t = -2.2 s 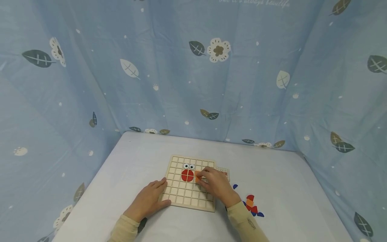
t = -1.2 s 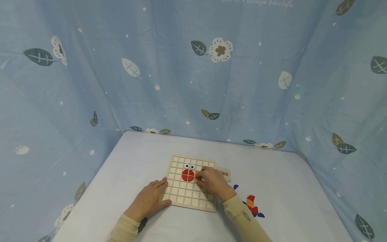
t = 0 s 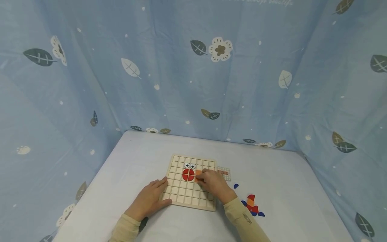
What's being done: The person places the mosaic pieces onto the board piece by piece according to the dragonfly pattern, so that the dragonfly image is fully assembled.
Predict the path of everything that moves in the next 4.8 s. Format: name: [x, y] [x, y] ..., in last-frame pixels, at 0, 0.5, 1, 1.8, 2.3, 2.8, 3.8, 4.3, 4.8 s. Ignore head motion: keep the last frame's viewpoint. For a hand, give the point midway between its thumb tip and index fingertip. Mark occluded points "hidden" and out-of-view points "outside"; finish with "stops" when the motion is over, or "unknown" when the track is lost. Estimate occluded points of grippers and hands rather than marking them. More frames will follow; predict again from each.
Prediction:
orange square tile: [250, 202] [250, 202] hidden hidden [250, 202] [249, 202] [248, 198] [247, 193] [238, 185]
right hand: [195, 182] [196, 182] [210, 182] [245, 193] [252, 209] [250, 208] [249, 203] [246, 196] [238, 189]

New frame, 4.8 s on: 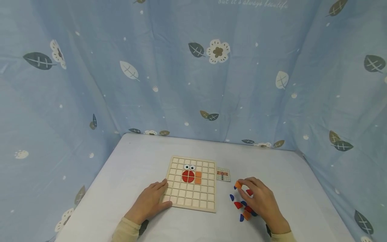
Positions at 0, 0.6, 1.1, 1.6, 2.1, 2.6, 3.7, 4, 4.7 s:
orange square tile: [238, 185] [223, 173] [212, 165] [200, 160] [188, 157] [180, 165] [178, 172] stops
right hand: [238, 189] [223, 177] [212, 168] [199, 163] [187, 160] [177, 167] [175, 174] stops

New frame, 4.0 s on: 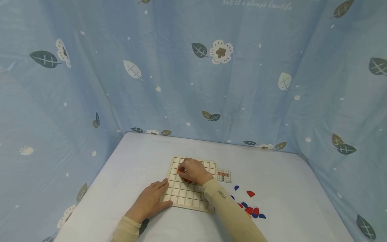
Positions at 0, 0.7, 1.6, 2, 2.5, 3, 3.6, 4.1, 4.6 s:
right hand: [176, 174] [177, 173] [186, 173] [202, 174] [224, 184] [241, 201] [246, 222] stops

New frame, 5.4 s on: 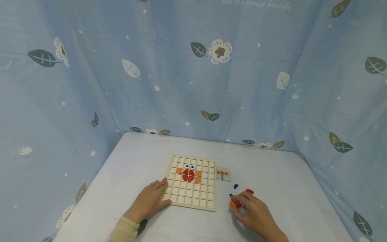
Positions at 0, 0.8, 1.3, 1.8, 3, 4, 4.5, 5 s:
orange square tile: [233, 204] [229, 202] [229, 202] [219, 197] [193, 179] [180, 171] [178, 175] [178, 176]
right hand: [232, 208] [227, 207] [226, 206] [217, 201] [191, 181] [177, 172] [175, 176] [176, 180]

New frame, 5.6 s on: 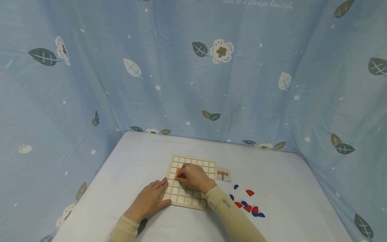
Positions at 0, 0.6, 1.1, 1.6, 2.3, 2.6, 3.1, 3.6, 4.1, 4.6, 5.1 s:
right hand: [175, 180] [175, 180] [175, 179] [176, 180] [181, 179] [195, 178] [232, 183] [246, 192] [249, 197] [249, 197] [245, 192]

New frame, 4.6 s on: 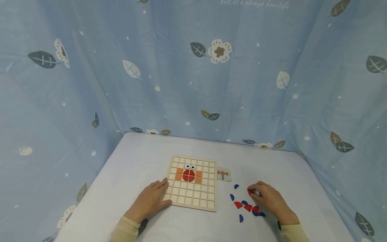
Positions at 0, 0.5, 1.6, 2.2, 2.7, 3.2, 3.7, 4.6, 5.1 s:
red quarter-circle tile: [250, 192] [247, 188] [223, 177] [212, 174] [207, 173] stops
right hand: [249, 197] [245, 192] [221, 180] [210, 177] [203, 176] [202, 177] [202, 177] [203, 177] [206, 174]

